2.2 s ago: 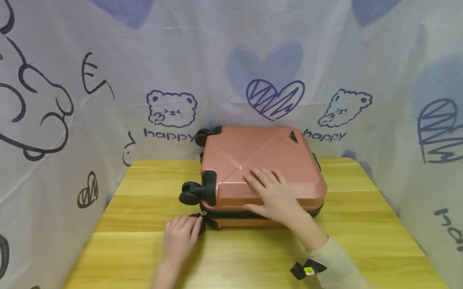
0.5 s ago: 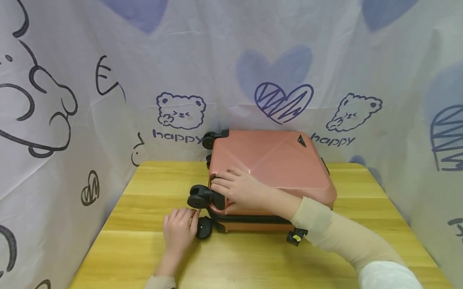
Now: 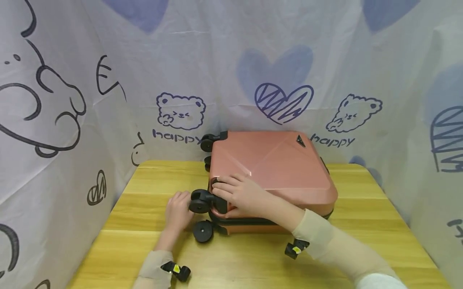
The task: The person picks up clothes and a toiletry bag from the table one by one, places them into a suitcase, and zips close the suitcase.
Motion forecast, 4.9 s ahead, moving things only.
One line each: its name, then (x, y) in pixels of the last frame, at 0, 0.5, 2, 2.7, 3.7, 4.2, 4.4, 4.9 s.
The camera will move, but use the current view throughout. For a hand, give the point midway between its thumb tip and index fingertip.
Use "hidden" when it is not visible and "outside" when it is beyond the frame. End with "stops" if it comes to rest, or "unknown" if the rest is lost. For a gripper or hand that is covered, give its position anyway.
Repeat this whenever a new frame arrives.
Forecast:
pink hard-shell suitcase: (270, 177) (270, 179) (272, 179) (272, 183) (277, 189) (283, 190) stops
left hand: (196, 198) (204, 196) (213, 212) (210, 184) (213, 166) (233, 169) (240, 169) (242, 176)
right hand: (218, 201) (226, 212) (231, 216) (244, 223) (297, 226) (322, 208) (317, 195) (316, 186)

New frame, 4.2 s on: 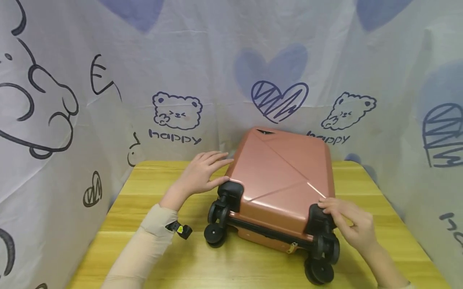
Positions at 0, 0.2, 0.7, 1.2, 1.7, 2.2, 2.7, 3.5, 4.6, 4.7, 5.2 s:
left hand: (230, 168) (237, 167) (239, 175) (239, 176) (241, 177) (256, 173) unknown
right hand: (318, 204) (313, 191) (312, 183) (311, 175) (319, 187) (328, 209) (295, 247) (298, 239) (302, 242) (302, 241) (305, 238)

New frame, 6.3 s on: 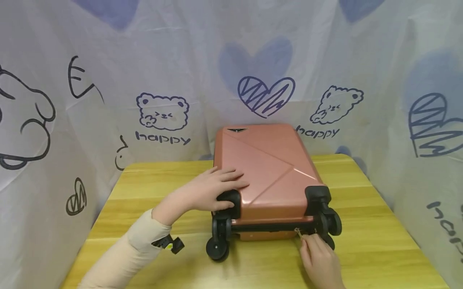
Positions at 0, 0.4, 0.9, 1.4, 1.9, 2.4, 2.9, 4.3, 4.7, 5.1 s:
left hand: (239, 192) (227, 200) (229, 196) (230, 198) (226, 194) (223, 195) (212, 195) (226, 230) (221, 229) (218, 228)
right hand: (298, 236) (296, 235) (294, 232) (269, 235) (251, 234) (232, 232) (245, 216) (267, 192) stops

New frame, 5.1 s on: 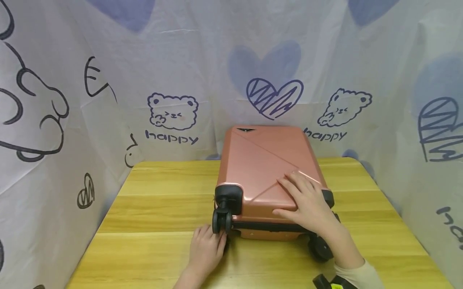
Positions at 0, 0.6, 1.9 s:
left hand: (224, 227) (209, 219) unknown

